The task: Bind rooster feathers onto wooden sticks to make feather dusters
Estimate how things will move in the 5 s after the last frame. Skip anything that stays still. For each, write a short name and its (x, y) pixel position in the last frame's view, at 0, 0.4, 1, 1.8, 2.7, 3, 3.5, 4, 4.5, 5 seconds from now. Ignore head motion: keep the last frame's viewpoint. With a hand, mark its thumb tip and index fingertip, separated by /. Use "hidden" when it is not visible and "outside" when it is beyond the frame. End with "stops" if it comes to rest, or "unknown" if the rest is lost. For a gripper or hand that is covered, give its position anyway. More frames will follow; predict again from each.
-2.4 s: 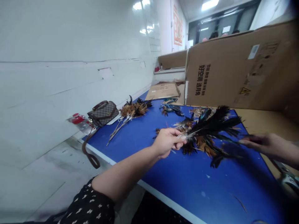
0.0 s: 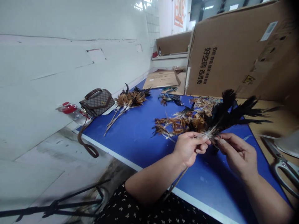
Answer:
wooden stick with black feathers: (212, 133) (211, 133) (211, 134) (214, 134) (215, 133) (219, 135) (219, 137) (217, 137) (216, 136) (211, 136)
left hand: (213, 138)/(205, 139) (211, 137)/(204, 139) (211, 136)/(205, 141) (216, 139)/(205, 143) (211, 141)/(214, 142) (213, 145)/(220, 144) (211, 149)/(214, 140) (216, 143)/(214, 148) (211, 145)/(214, 142) (204, 141)/(208, 140)

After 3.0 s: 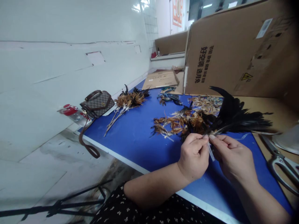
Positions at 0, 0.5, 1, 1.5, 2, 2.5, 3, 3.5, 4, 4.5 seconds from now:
wooden stick with black feathers: (214, 133) (215, 135) (213, 135) (211, 134) (207, 134) (207, 136) (201, 133) (211, 160) (204, 158) (182, 127)
white binding ribbon: (243, 137) (246, 138) (243, 139) (243, 139) (244, 138) (240, 139) (241, 139) (204, 153) (200, 148) (212, 138)
left hand: (208, 142)/(215, 141) (207, 146)/(209, 137) (211, 140)/(210, 146) (207, 142)/(210, 140) (200, 139)/(205, 137) (202, 145)/(206, 136) (193, 139)/(197, 134) (199, 166)/(208, 161) (194, 163)/(203, 158) (183, 135)/(179, 136)
right hand: (209, 136)/(212, 141) (209, 138)/(214, 142) (205, 139)/(211, 143) (205, 138)/(211, 144) (206, 141)/(205, 148) (206, 141)/(210, 151) (202, 144)/(206, 154) (200, 147)/(202, 150) (201, 143)/(207, 146) (224, 123)/(221, 128)

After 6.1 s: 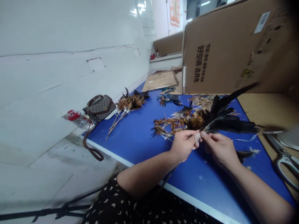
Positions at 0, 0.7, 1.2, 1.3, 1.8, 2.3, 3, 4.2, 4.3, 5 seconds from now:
wooden stick with black feathers: (205, 129) (200, 133) (192, 133) (191, 133) (192, 132) (192, 133) (193, 134) (197, 153) (198, 155) (194, 149)
white binding ribbon: (243, 140) (240, 139) (232, 137) (231, 137) (230, 137) (231, 138) (233, 137) (239, 135) (241, 136) (238, 134)
left hand: (204, 133)/(203, 137) (197, 127)/(197, 133) (187, 118)/(188, 129) (186, 117)/(187, 129) (187, 121)/(189, 130) (190, 121)/(192, 129) (191, 130)/(196, 129) (208, 153)/(200, 151) (208, 155)/(200, 153) (202, 147)/(197, 147)
right hand: (199, 134)/(203, 142) (196, 136)/(206, 143) (191, 136)/(196, 144) (189, 136)/(195, 145) (187, 134)/(194, 145) (187, 134)/(194, 143) (191, 134)/(197, 145) (201, 145)/(207, 151) (201, 143)/(204, 149) (202, 144)/(195, 141)

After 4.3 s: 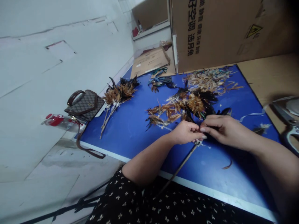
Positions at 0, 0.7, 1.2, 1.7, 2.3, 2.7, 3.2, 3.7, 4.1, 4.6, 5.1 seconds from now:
wooden stick with black feathers: (199, 141) (195, 135) (196, 136) (195, 133) (195, 130) (194, 130) (193, 130) (190, 129) (195, 129) (199, 130) (201, 133)
white binding ribbon: (251, 114) (246, 112) (247, 112) (245, 112) (240, 111) (240, 111) (239, 114) (237, 112) (242, 113) (230, 116) (231, 117)
left hand: (211, 139)/(201, 138) (204, 131)/(198, 131) (205, 132)/(199, 131) (205, 130)/(196, 128) (202, 126)/(194, 126) (198, 126)/(193, 127) (203, 127)/(193, 126) (199, 125)/(189, 125) (203, 128)/(193, 127) (199, 127)/(196, 131) (203, 131)/(201, 135)
right hand: (201, 128)/(205, 134) (203, 128)/(194, 126) (200, 128)/(195, 128) (201, 126)/(201, 125) (205, 124)/(204, 124) (205, 125)/(205, 124) (209, 122)/(210, 123) (207, 128)/(207, 128) (204, 130)/(199, 127) (202, 125)/(193, 120) (203, 129)/(206, 130)

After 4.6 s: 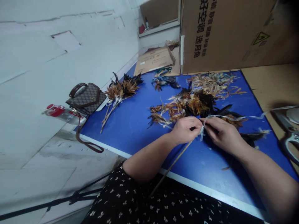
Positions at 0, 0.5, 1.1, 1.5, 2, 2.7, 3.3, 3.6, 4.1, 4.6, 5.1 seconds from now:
wooden stick with black feathers: (201, 131) (203, 134) (202, 131) (201, 131) (199, 128) (198, 129) (198, 133) (197, 136) (195, 135) (197, 134) (198, 135)
white binding ribbon: (234, 119) (234, 120) (232, 118) (230, 116) (232, 115) (232, 117) (229, 114) (230, 119) (227, 120) (230, 119) (231, 122)
left hand: (201, 128)/(198, 132) (205, 133)/(203, 136) (202, 129)/(202, 133) (202, 129)/(202, 133) (201, 125)/(194, 128) (202, 123)/(193, 124) (199, 115)/(193, 121) (205, 120)/(194, 124) (200, 116)/(189, 121) (202, 119)/(196, 123) (203, 133)/(202, 132)
right hand: (204, 126)/(196, 121) (206, 130)/(207, 131) (203, 131)/(203, 129) (207, 126)/(207, 128) (211, 123)/(213, 128) (208, 123)/(209, 130) (207, 124)/(212, 132) (202, 128)/(210, 137) (200, 128)/(209, 137) (203, 126)/(210, 134) (206, 126)/(213, 133)

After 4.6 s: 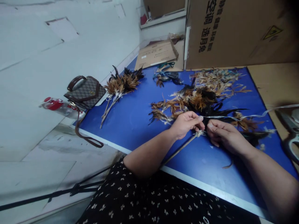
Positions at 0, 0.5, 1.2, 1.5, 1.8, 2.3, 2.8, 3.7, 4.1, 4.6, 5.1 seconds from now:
white binding ribbon: (236, 118) (236, 121) (237, 121) (243, 117) (242, 118) (242, 120) (242, 119) (243, 119) (242, 118) stops
left hand: (206, 117)/(199, 121) (207, 132)/(205, 130) (212, 133)/(207, 132) (211, 133)/(203, 128) (209, 134)/(201, 129) (210, 133)/(202, 129) (209, 129)/(202, 126) (206, 122)/(201, 124) (207, 126)/(200, 125) (205, 122)/(198, 123) (201, 127)/(197, 126)
right hand: (207, 124)/(213, 133) (210, 124)/(216, 132) (210, 125)/(215, 130) (211, 124)/(211, 130) (210, 125)/(216, 133) (204, 129)/(203, 123) (203, 130)/(202, 123) (203, 129)/(205, 129) (202, 129)/(204, 130) (200, 131)/(197, 130) (200, 130)/(200, 131)

